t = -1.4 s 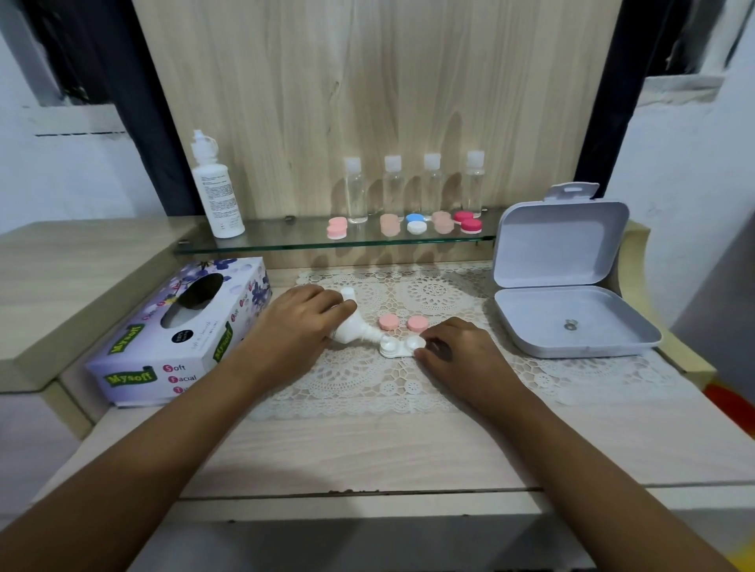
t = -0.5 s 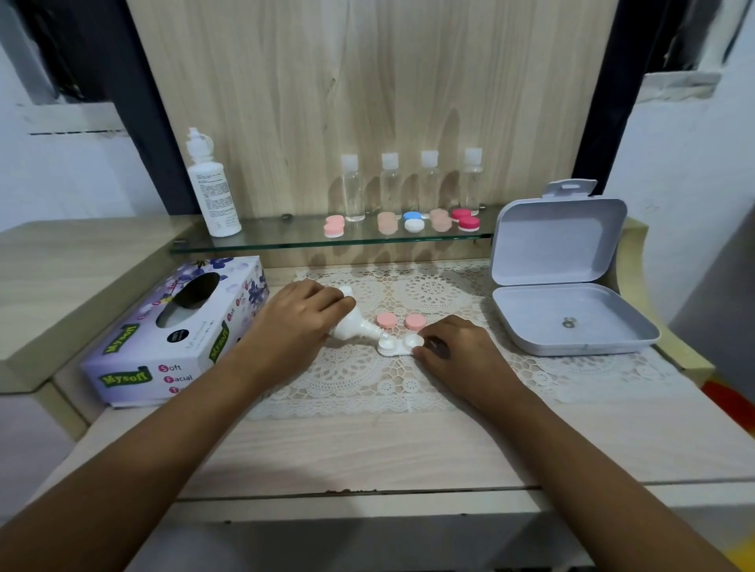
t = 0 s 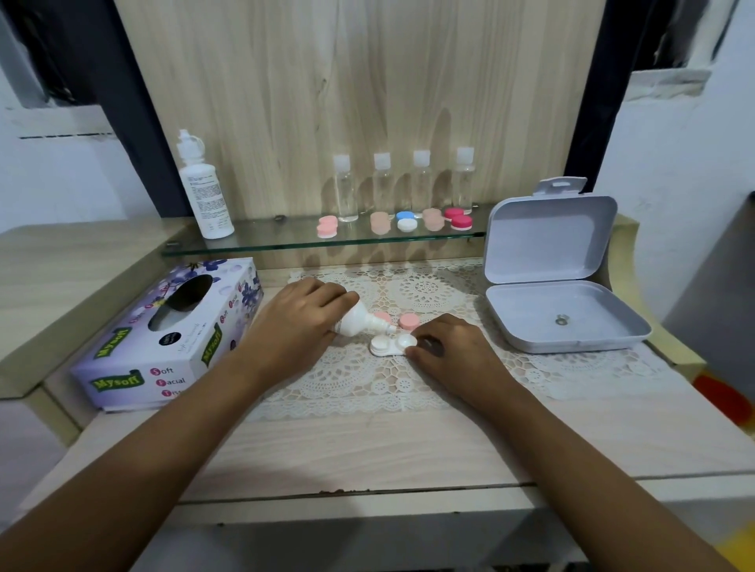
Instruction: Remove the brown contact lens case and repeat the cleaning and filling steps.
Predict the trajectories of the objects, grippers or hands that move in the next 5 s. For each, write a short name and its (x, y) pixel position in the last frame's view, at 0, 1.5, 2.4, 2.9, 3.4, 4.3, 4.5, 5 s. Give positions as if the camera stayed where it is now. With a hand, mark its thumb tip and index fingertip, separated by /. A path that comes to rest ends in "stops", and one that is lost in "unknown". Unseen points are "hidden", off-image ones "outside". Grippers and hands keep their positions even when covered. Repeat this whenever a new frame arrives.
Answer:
small white solution bottle: (348, 317) (366, 321) (309, 290) stops
pink lens case cap: (381, 316) (381, 316) (381, 316) (381, 316) (380, 325) (378, 341) stops
left hand: (331, 334)/(347, 296) (348, 332)/(367, 303) (333, 287)/(300, 270) (340, 292)/(279, 253) (391, 307)/(381, 280) (385, 348)/(386, 335) (388, 350)/(389, 337) (387, 349)/(386, 323)

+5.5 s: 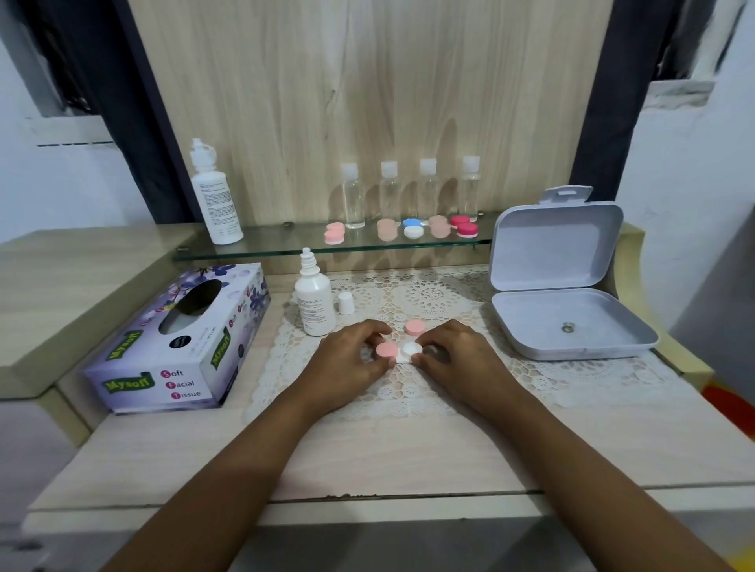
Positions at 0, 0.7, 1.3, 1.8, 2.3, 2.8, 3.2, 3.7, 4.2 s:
pink lens case cap: (414, 327) (414, 327) (414, 327) (413, 328) (411, 345) stops
left hand: (394, 358)/(393, 328) (398, 356)/(400, 344) stops
right hand: (413, 350)/(413, 339) (416, 352)/(413, 340) (426, 325)/(420, 312) (409, 324)/(408, 317) (408, 346)/(401, 332) stops

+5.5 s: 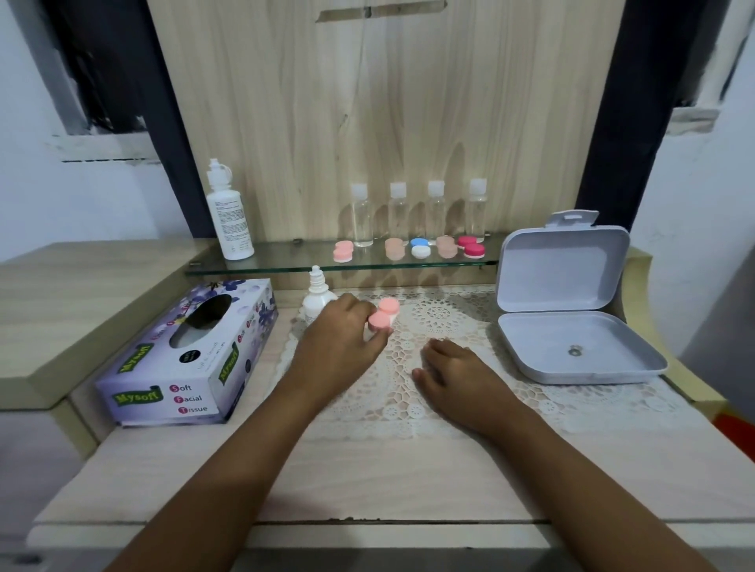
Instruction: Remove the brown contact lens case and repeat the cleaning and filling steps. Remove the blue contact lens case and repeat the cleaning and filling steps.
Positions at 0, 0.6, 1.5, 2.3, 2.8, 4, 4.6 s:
white lens case base: (386, 320) (375, 256) (374, 251) (372, 254) stops
pink lens case cap: (380, 320) (374, 253) hidden hidden (370, 254) stops
pink lens case cap: (388, 305) (374, 246) stops
clear lens case base: (395, 254) (395, 254) (395, 254) (400, 247) (402, 327) (406, 374) (406, 375)
brown lens case cap: (395, 251) (395, 251) (395, 251) (400, 247) (396, 329) (395, 371) (396, 372)
brown lens case cap: (394, 243) (394, 243) (394, 243) (399, 238) (408, 315) (418, 369) (418, 369)
left hand: (387, 322)/(375, 305) (376, 248)/(356, 244) (376, 239)/(361, 239) (405, 240)/(386, 236) (404, 331)/(398, 316) (408, 376)/(403, 367) (407, 378)/(404, 362)
right hand: (415, 367)/(431, 377) (417, 367)/(433, 378) (417, 368)/(434, 378) (418, 368)/(434, 377) (418, 367)/(432, 378) (409, 371)/(412, 360) (413, 376)/(409, 360)

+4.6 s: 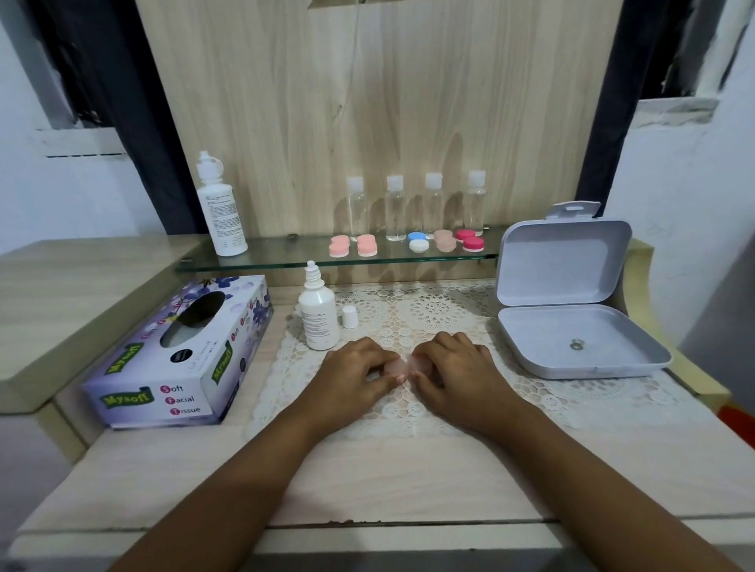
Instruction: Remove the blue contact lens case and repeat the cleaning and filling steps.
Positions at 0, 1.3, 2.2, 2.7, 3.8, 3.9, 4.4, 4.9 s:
brown lens case cap: (395, 368) (394, 367) (383, 337) (391, 346) stops
left hand: (406, 374)/(403, 358) (401, 371)/(407, 343) (390, 336)/(391, 320) (384, 342)/(394, 328) (402, 378)/(398, 364) stops
right hand: (413, 372)/(408, 356) (404, 369)/(408, 358) (404, 368)/(408, 358) (406, 369)/(408, 358) (406, 369)/(400, 350) (410, 369)/(398, 344) (410, 370)/(403, 335) (411, 373)/(409, 348)

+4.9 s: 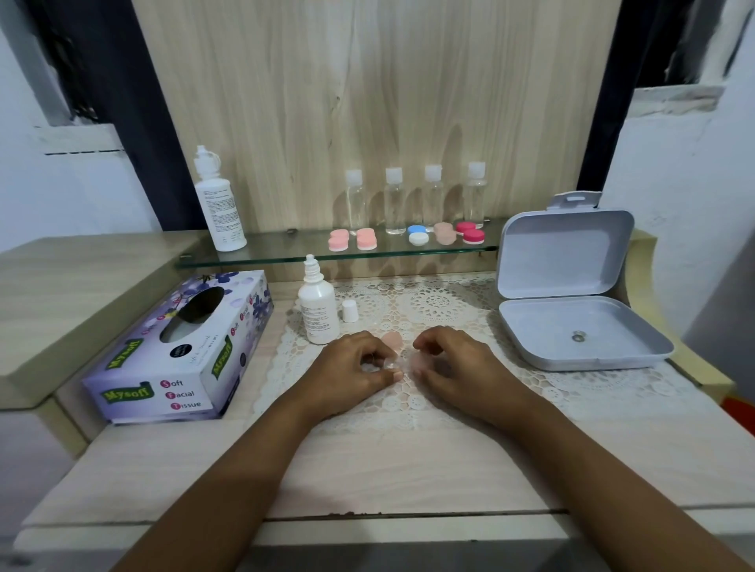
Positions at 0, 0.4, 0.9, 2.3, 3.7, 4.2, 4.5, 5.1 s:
clear lens case base: (405, 367) (404, 368) (407, 368) (417, 345) hidden (471, 316) (409, 356) (408, 361)
brown lens case cap: (420, 359) (420, 360) (425, 339) (419, 339) stops
left hand: (402, 371)/(397, 356) (402, 372)/(396, 358) (402, 371)/(397, 358) (397, 357)/(376, 327) (396, 357)/(377, 337) (398, 360)/(377, 339) (400, 366)/(379, 332) (391, 368)/(378, 331)
right hand: (411, 366)/(410, 342) (410, 369)/(410, 339) (424, 336)/(426, 331) (421, 352)/(424, 334) (606, 335)/(561, 317) (449, 326)/(455, 307) (418, 353)/(421, 341) (410, 368)/(410, 345)

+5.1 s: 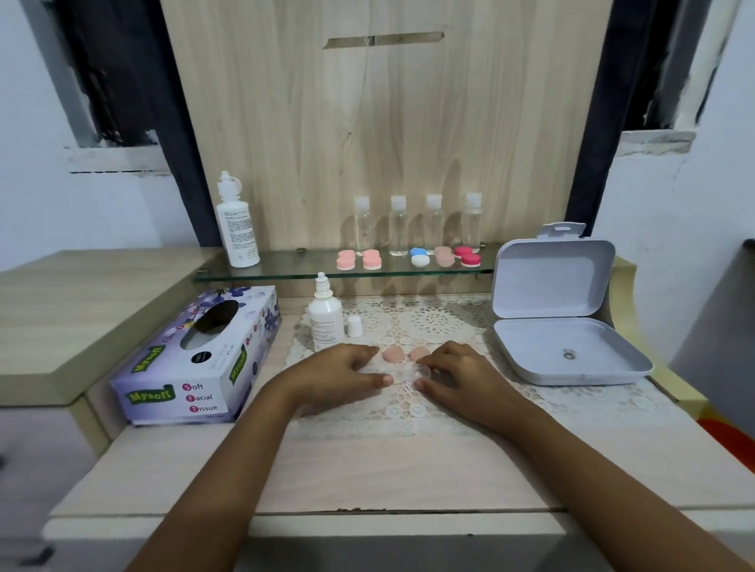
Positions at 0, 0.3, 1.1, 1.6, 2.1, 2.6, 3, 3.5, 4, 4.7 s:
white tissue: hidden hidden hidden hidden hidden hidden hidden hidden (206, 305) (339, 370)
left hand: (394, 378)/(382, 345) (320, 300)/(326, 300) (216, 331)/(211, 333) (219, 335)/(221, 318) (211, 333)/(216, 331) (214, 338)/(222, 334) (220, 335)/(227, 325) (218, 322)/(224, 327) (204, 250)/(202, 272) (366, 311)/(367, 310)

